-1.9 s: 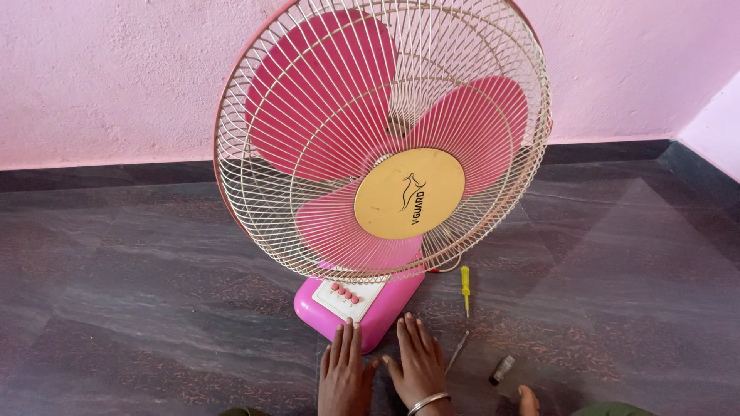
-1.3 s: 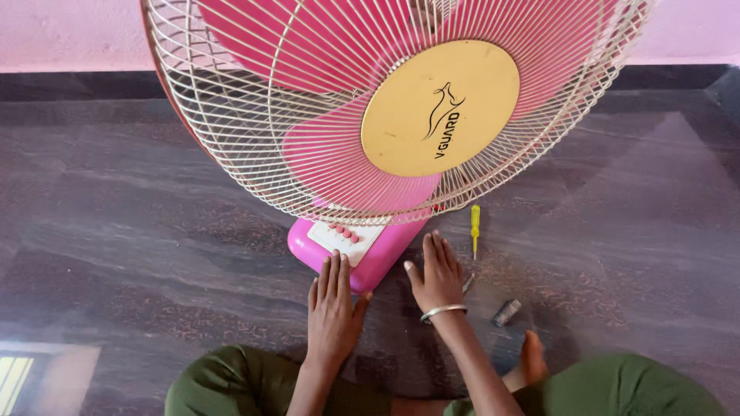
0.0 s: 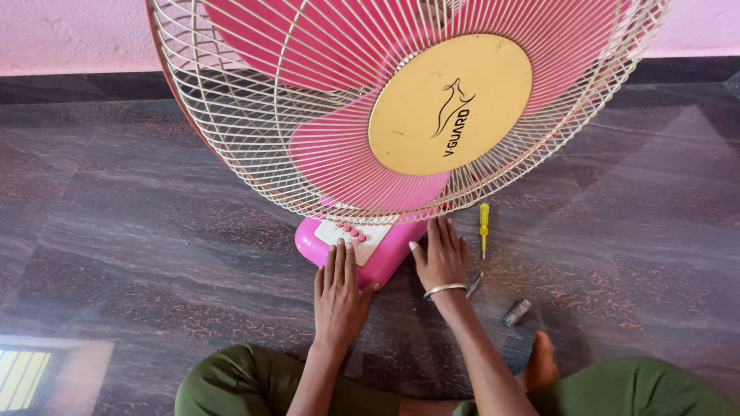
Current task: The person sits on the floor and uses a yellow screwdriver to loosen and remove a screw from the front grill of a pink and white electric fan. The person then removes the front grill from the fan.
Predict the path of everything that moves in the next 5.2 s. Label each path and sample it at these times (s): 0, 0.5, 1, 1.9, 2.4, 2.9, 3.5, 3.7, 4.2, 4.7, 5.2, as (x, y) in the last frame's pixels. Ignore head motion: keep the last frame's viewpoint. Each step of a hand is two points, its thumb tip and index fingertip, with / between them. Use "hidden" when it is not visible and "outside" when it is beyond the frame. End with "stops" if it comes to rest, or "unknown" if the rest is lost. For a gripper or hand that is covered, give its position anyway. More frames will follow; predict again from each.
pink and white electric fan: (402, 104) (402, 104) (402, 104) (402, 104) (406, 108) (430, 110) (426, 117) (433, 125) (454, 126) (443, 120) (474, 127)
left hand: (377, 282)/(346, 244) (376, 280)/(346, 244) (369, 269)/(318, 245) (316, 261)/(313, 259) (319, 269)/(318, 267) (332, 267)/(323, 264) (331, 269)/(281, 282) (331, 273)/(283, 277) (330, 273)/(280, 275) (297, 263)/(249, 254) (276, 244)/(245, 233)
right hand: (413, 243)/(434, 216) (411, 241)/(432, 215) (425, 211)/(435, 197) (418, 190)/(423, 177) (420, 188)/(418, 184) (421, 215)/(426, 219) (425, 234)/(427, 222) (438, 231)/(440, 218) (455, 218)/(457, 208) (459, 214)/(462, 205) (455, 245)/(457, 235)

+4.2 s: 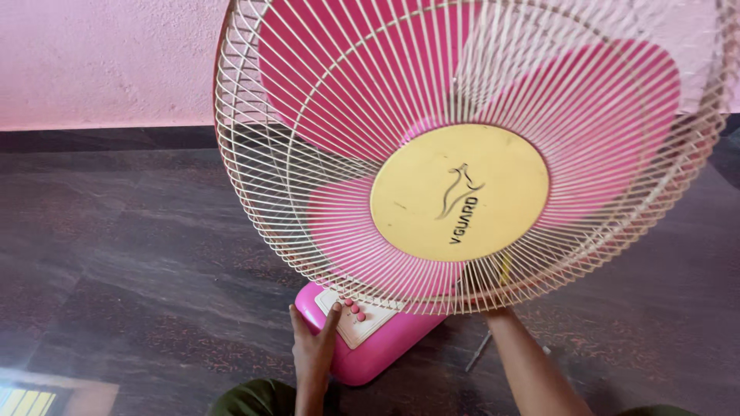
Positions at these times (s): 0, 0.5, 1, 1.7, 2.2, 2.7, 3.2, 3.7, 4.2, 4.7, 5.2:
pink and white electric fan: (451, 171) (448, 174) (475, 183) (480, 220) (474, 232) (445, 243) (411, 245) (403, 253) (405, 253) (405, 256) (394, 253)
left hand: (338, 307)/(290, 308) (306, 296)/(262, 286) (287, 277)/(259, 265) (274, 241)/(249, 238) (263, 257)/(239, 253) (247, 255)/(223, 249) (245, 254)/(219, 243) (247, 254)/(225, 241) (246, 253)/(227, 242) (246, 228)/(245, 224) (350, 306)/(335, 268)
right hand: (465, 254)/(468, 243) (470, 250)/(473, 241) (466, 281)/(468, 271) (427, 274)/(428, 263) (420, 270)/(421, 258) (390, 278)/(390, 266) (365, 275)/(366, 267) (365, 274)/(366, 269) (365, 274)/(367, 271) (365, 274)/(368, 270) (370, 270)/(361, 275)

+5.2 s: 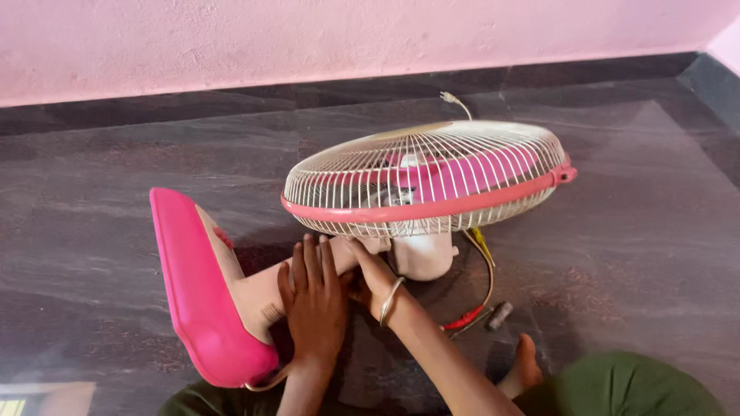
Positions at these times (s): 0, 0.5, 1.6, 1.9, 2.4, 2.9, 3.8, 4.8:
pink and white electric fan: (382, 222) (381, 226) (366, 227) (366, 227) (366, 227) (366, 227) (364, 224) (362, 222)
yellow screwdriver: (481, 244) (481, 244) (481, 244) (482, 252) (484, 271) (488, 255) (491, 244) (501, 237)
left hand: (342, 280)/(323, 243) (320, 285)/(311, 249) (504, 310)/(491, 294) (501, 321)/(491, 301) (491, 318)/(477, 263) (497, 267)/(476, 245) (506, 254)/(484, 229) (515, 245)/(493, 222)
right hand: (355, 243)/(345, 249) (338, 248)/(331, 267) (496, 241)/(502, 229) (494, 247)/(493, 230) (499, 296)/(498, 272) (598, 232)/(602, 214) (563, 220)/(563, 198) (563, 209)/(562, 194)

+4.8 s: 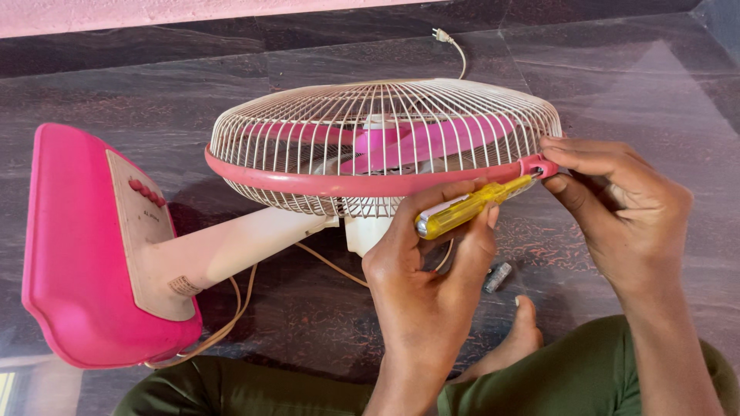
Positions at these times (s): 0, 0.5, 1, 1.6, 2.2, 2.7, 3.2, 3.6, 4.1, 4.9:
yellow screwdriver: (474, 203) (486, 199) (479, 198) (481, 198) (494, 203) (500, 200) (491, 206) (491, 203) (487, 207) (485, 199)
left hand: (490, 214)/(465, 185) (497, 203)/(484, 174) (482, 206)/(471, 176) (481, 211)/(469, 182) (508, 214)/(480, 189) (510, 212)/(478, 192) (520, 195)/(470, 223) (528, 192)/(467, 186) (492, 224)/(458, 204) (492, 206)/(455, 202)

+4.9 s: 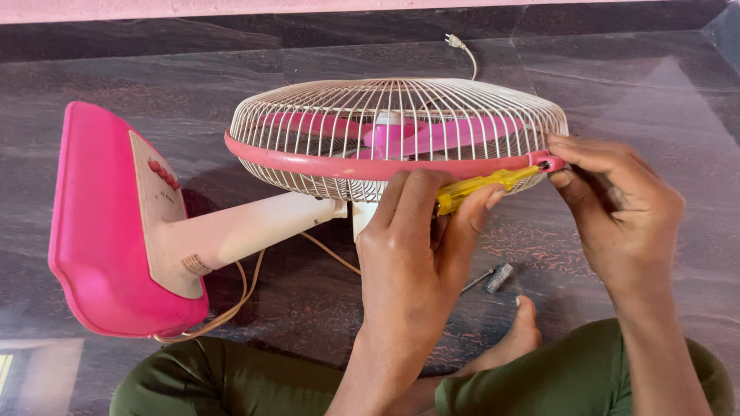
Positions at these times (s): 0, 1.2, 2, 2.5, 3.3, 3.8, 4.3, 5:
yellow screwdriver: (486, 185) (470, 189) (479, 182) (483, 183) (477, 187) (481, 185) (493, 189) (492, 187)
left hand: (492, 192)/(457, 187) (451, 214)/(435, 170) (463, 195)/(435, 173) (474, 193)/(440, 188) (446, 212)/(429, 172) (452, 207)/(428, 179) (474, 207)/(439, 192) (455, 223)/(442, 177)
right hand: (557, 175)/(558, 147) (487, 191)/(507, 179) (484, 192)/(513, 151) (486, 190)/(517, 166) (502, 178)/(510, 166) (529, 179)/(568, 146) (508, 183)/(530, 168) (532, 181)/(565, 145)

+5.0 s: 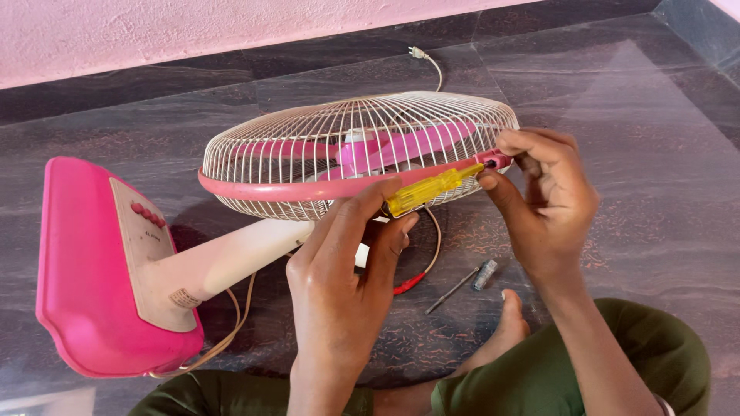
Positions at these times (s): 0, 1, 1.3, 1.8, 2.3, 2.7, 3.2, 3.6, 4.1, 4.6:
pink and white electric fan: (314, 198) (314, 198) (305, 195) (290, 194) (294, 194) (295, 196) (295, 195) (296, 194) (295, 197) (310, 195)
yellow screwdriver: (436, 186) (429, 186) (421, 184) (415, 182) (418, 183) (421, 185) (419, 184) (426, 181) (432, 184) (436, 185)
left hand: (408, 222)/(389, 182) (409, 212)/(389, 185) (401, 207)/(380, 183) (399, 203)/(378, 183) (403, 203)/(384, 183) (405, 204)/(392, 191) (401, 191)/(388, 193) (408, 191)/(396, 199) (413, 186)/(388, 224) (406, 180)/(392, 230)
right hand: (482, 175)/(504, 139) (479, 174)/(490, 149) (483, 170)/(491, 143) (491, 163)/(499, 141) (490, 164)/(496, 143) (491, 164)/(496, 144) (488, 164)/(493, 143) (489, 159)/(494, 145) (492, 165)/(496, 148) (482, 175)/(494, 143)

